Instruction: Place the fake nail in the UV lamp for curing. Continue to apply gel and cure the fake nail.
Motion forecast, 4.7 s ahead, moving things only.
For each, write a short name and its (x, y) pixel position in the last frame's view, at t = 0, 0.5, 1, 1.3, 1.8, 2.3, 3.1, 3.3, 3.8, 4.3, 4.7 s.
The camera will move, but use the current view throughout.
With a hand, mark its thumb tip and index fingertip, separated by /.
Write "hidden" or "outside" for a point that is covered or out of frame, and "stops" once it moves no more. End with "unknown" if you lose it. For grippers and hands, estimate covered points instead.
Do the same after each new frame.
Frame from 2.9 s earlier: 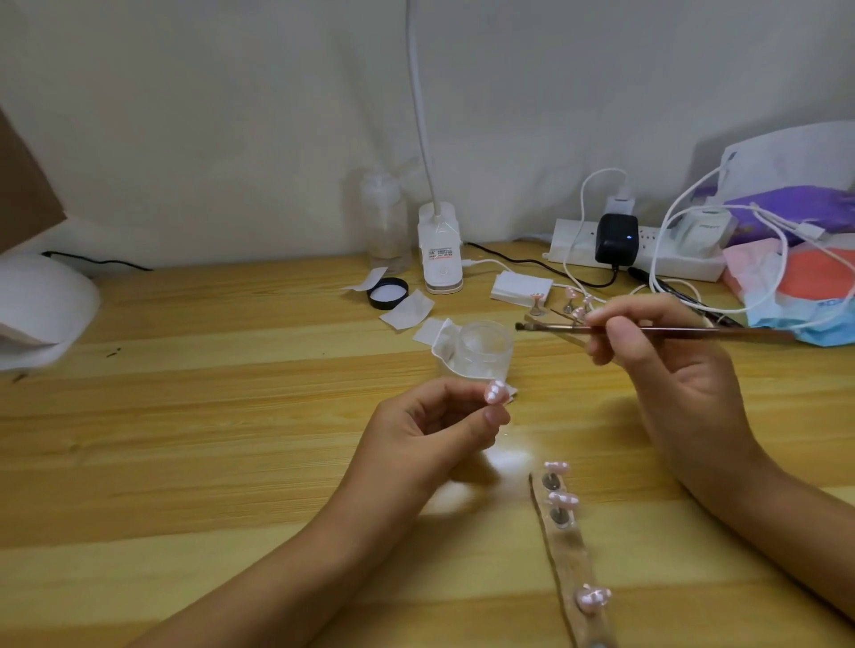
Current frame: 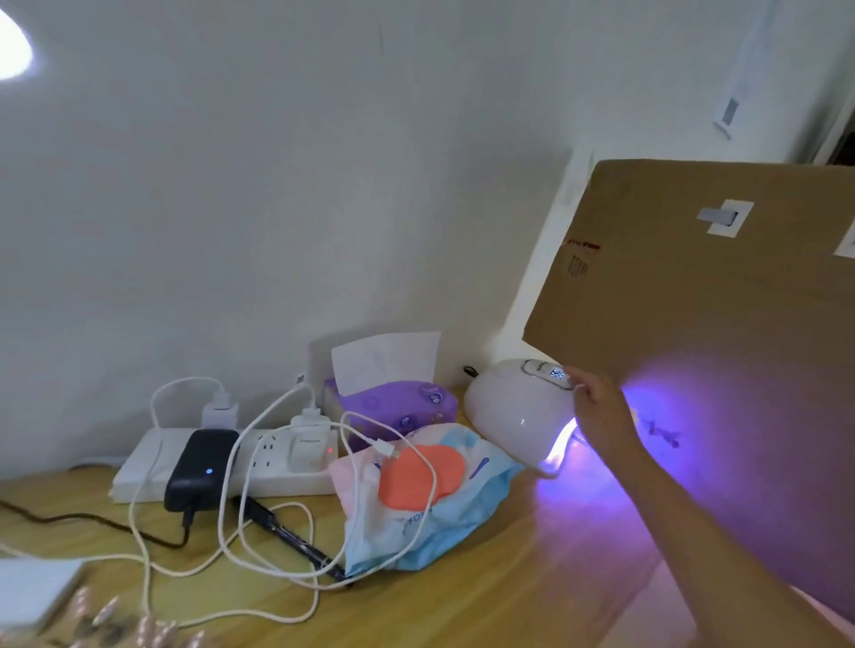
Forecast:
pink fake nail on metal stand: hidden (97, 610) (97, 610) (97, 610) (97, 610) (104, 620) hidden outside outside outside outside

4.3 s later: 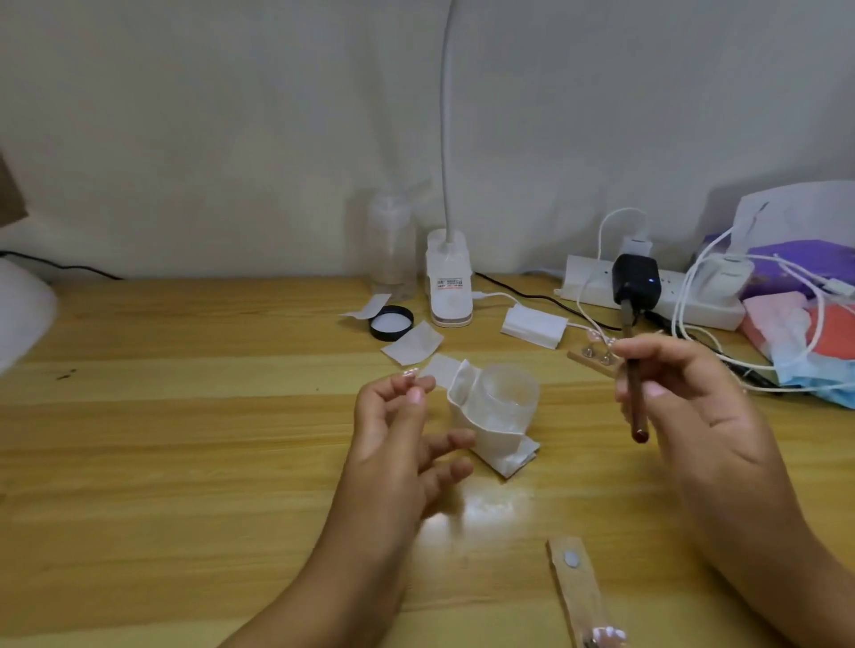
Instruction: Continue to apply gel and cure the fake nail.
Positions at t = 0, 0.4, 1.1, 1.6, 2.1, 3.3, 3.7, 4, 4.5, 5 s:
brown-handled nail brush: (635, 374) (682, 352) (678, 382) (615, 414) (617, 414) (634, 427) (617, 428) (646, 417) (683, 387) (657, 366)
translucent gel jar: (500, 406) (501, 404) (497, 407) (511, 417) (518, 421) (502, 410) (512, 418) (498, 408) (494, 404) (492, 403)
pink fake nail on metal stand: (412, 375) (432, 381) (437, 379) (455, 393) (465, 401) (438, 387) (454, 397) (432, 384) (424, 381) (423, 380)
left hand: (420, 383)/(433, 374) (448, 395)/(455, 388) (464, 393)/(468, 394) (473, 408)/(481, 409) (480, 413)/(492, 427) (468, 407)/(474, 404) (471, 416)/(478, 419) (462, 405)/(466, 403) stops
right hand: (630, 380)/(612, 354) (664, 352)/(655, 340) (677, 370)/(656, 376) (596, 402)/(565, 414) (597, 405)/(568, 422) (614, 420)/(589, 415) (597, 425)/(581, 435) (632, 416)/(615, 422) (684, 392)/(665, 399) (660, 371)/(625, 358)

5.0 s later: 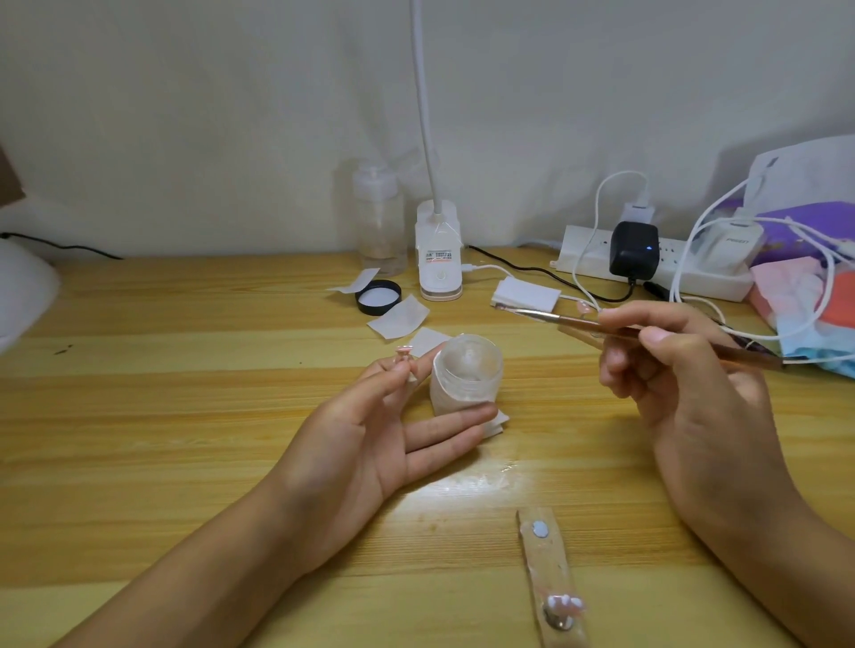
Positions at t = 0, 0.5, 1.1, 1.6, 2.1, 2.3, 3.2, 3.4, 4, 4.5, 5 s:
brown-handled nail brush: (639, 334) (622, 333) (621, 339) (633, 338) (642, 345) (647, 347) (662, 376) (657, 342) (627, 357) (624, 365) (628, 368)
pink fake nail on metal stand: (403, 353) (407, 355) (408, 353) (407, 353) (408, 354) (408, 354) (404, 352) (385, 345) (494, 427) stops
left hand: (425, 371)/(431, 372) (430, 373)/(442, 370) (432, 375)/(444, 370) (432, 373)/(434, 369) (428, 375)/(438, 372) (427, 374)/(436, 373) (425, 365)/(425, 373) (393, 356)/(401, 357) (493, 437)/(499, 432) (492, 445)/(488, 438) (495, 450)/(489, 443)
right hand: (640, 338)/(600, 325) (625, 318)/(600, 323) (620, 330)/(596, 330) (637, 327)/(610, 329) (632, 333)/(602, 341) (630, 336)/(605, 344) (637, 382)/(610, 377) (649, 345)/(608, 334) (606, 356)/(596, 360) (593, 370)/(586, 378) (603, 372)/(595, 380)

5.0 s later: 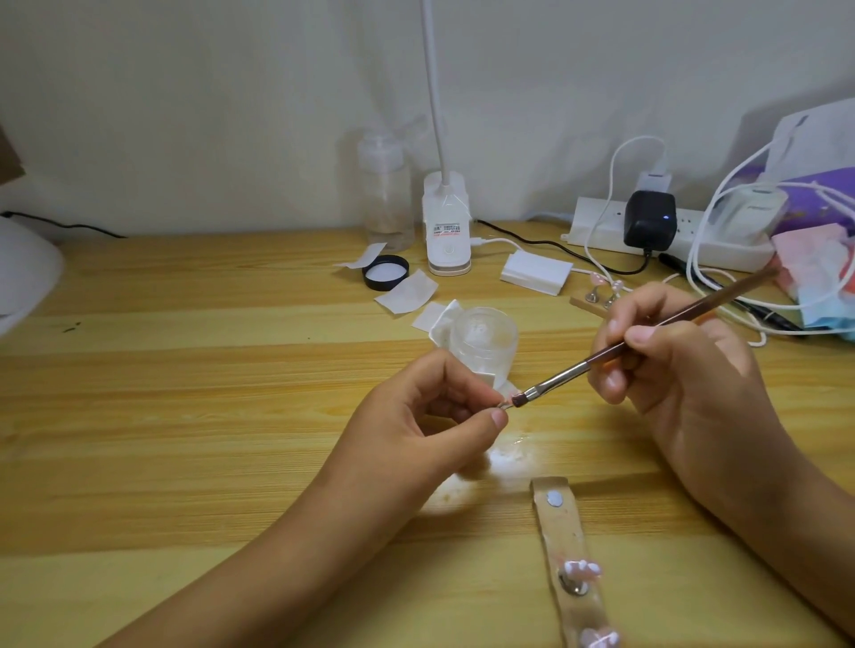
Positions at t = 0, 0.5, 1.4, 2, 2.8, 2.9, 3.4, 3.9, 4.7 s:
brown-handled nail brush: (648, 335) (646, 331) (627, 328) (641, 314) (630, 319) (637, 315) (618, 324) (629, 321) (630, 318)
left hand: (509, 420)/(503, 413) (506, 425)/(500, 420) (514, 427)/(510, 412) (513, 424)/(509, 414) (513, 428)/(510, 416) (513, 427)/(506, 415) (524, 433)/(506, 417) (509, 422)/(503, 413) (513, 423)/(503, 415)
right hand: (621, 340)/(613, 347) (614, 329)/(593, 328) (600, 321)/(592, 340) (603, 306)/(607, 323) (584, 314)/(591, 327) (598, 307)/(599, 322) (595, 324)/(577, 332) (594, 311)/(590, 326) (599, 308)/(599, 320)

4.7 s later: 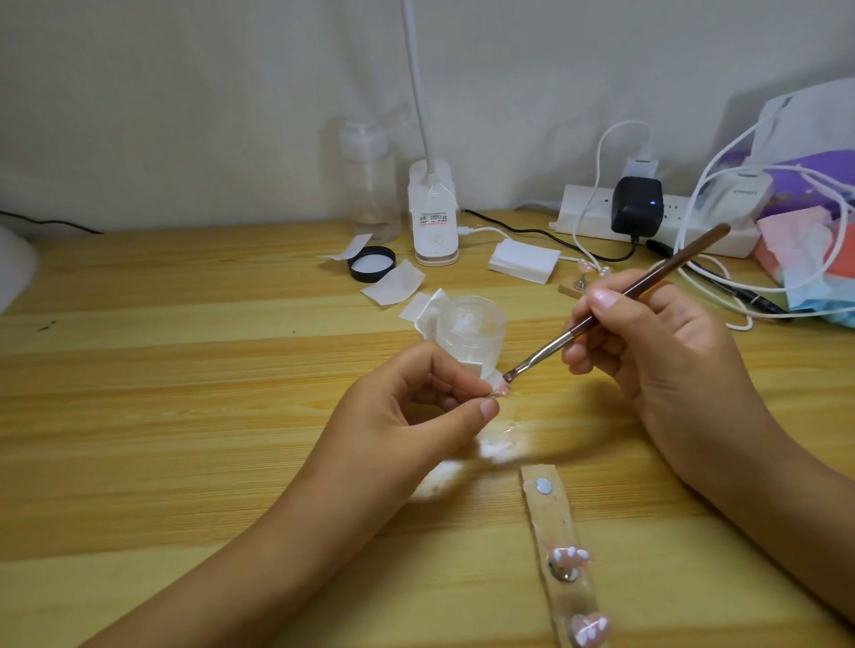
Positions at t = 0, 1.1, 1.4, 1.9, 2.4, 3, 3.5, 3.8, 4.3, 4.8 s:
brown-handled nail brush: (617, 302) (604, 309) (621, 306) (630, 311) (645, 284) (659, 285) (663, 274) (646, 272) (619, 281) (636, 273)
pink fake nail on metal stand: (498, 390) (485, 384) (485, 377) (487, 380) (499, 385) (555, 468) (553, 475) stops
pink fake nail on metal stand: (568, 561) (568, 561) (568, 561) (568, 561) (568, 561) (568, 561) (572, 562) (570, 554) (415, 331) (396, 310)
left hand: (501, 412)/(490, 403) (495, 405)/(482, 401) (497, 404)/(484, 400) (495, 407)/(487, 404) (515, 416)/(501, 406) (567, 486)/(560, 462) (587, 575)/(569, 531) (551, 543)/(577, 521) (457, 335)/(435, 345) (400, 312)/(417, 305)
right hand: (585, 293)/(586, 305) (577, 309)/(559, 318) (598, 308)/(578, 312) (597, 331)/(582, 320) (605, 293)/(595, 278) (644, 270)/(619, 287) (626, 280)/(617, 269) (623, 283)/(600, 257) (633, 291)/(591, 274) (648, 287)/(610, 271)

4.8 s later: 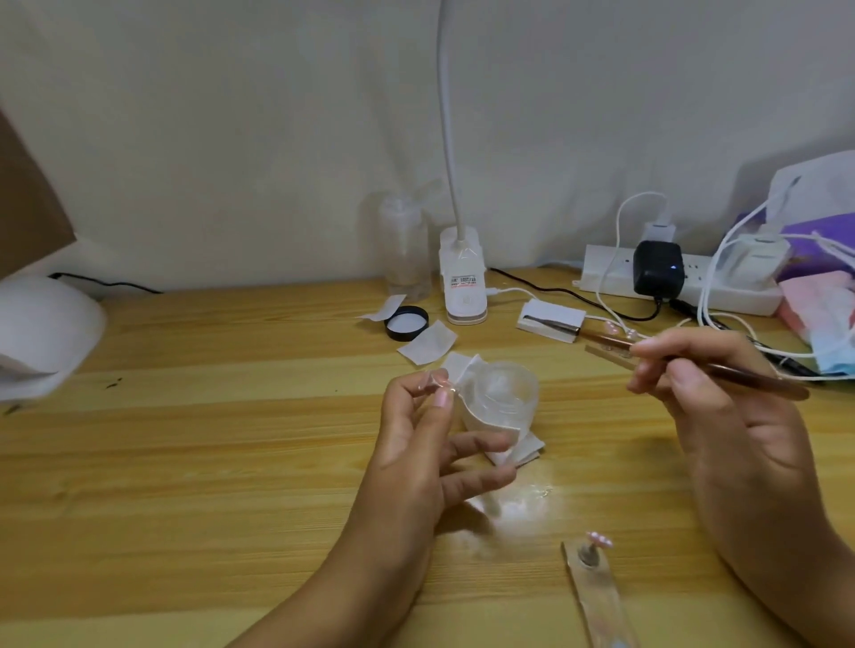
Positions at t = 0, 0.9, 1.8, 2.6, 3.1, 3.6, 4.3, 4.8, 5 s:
brown-handled nail brush: (665, 355) (642, 393) (692, 383) (635, 345) (603, 355) (619, 354) (642, 368) (632, 377) (632, 376)
translucent gel jar: (500, 402) (528, 405) (513, 399) (510, 401) (501, 408) (498, 397) stops
pink fake nail on metal stand: (440, 382) (496, 401) (488, 398) (456, 393) (453, 393) (499, 426) (530, 438) stops
left hand: (444, 385)/(459, 376) (498, 412)/(512, 408) (500, 403)/(508, 408) (467, 394)/(479, 393) (465, 387)/(475, 386) (525, 439)/(509, 452) (528, 456)/(537, 449) (533, 459)/(541, 453) (534, 460)/(542, 452)
right hand: (677, 367)/(640, 354) (633, 395)/(613, 411) (711, 382)/(707, 411) (677, 331)/(668, 344) (635, 336)/(621, 350) (652, 333)/(635, 343) (656, 336)/(642, 348) (643, 349)/(635, 364) (640, 348)/(634, 363)

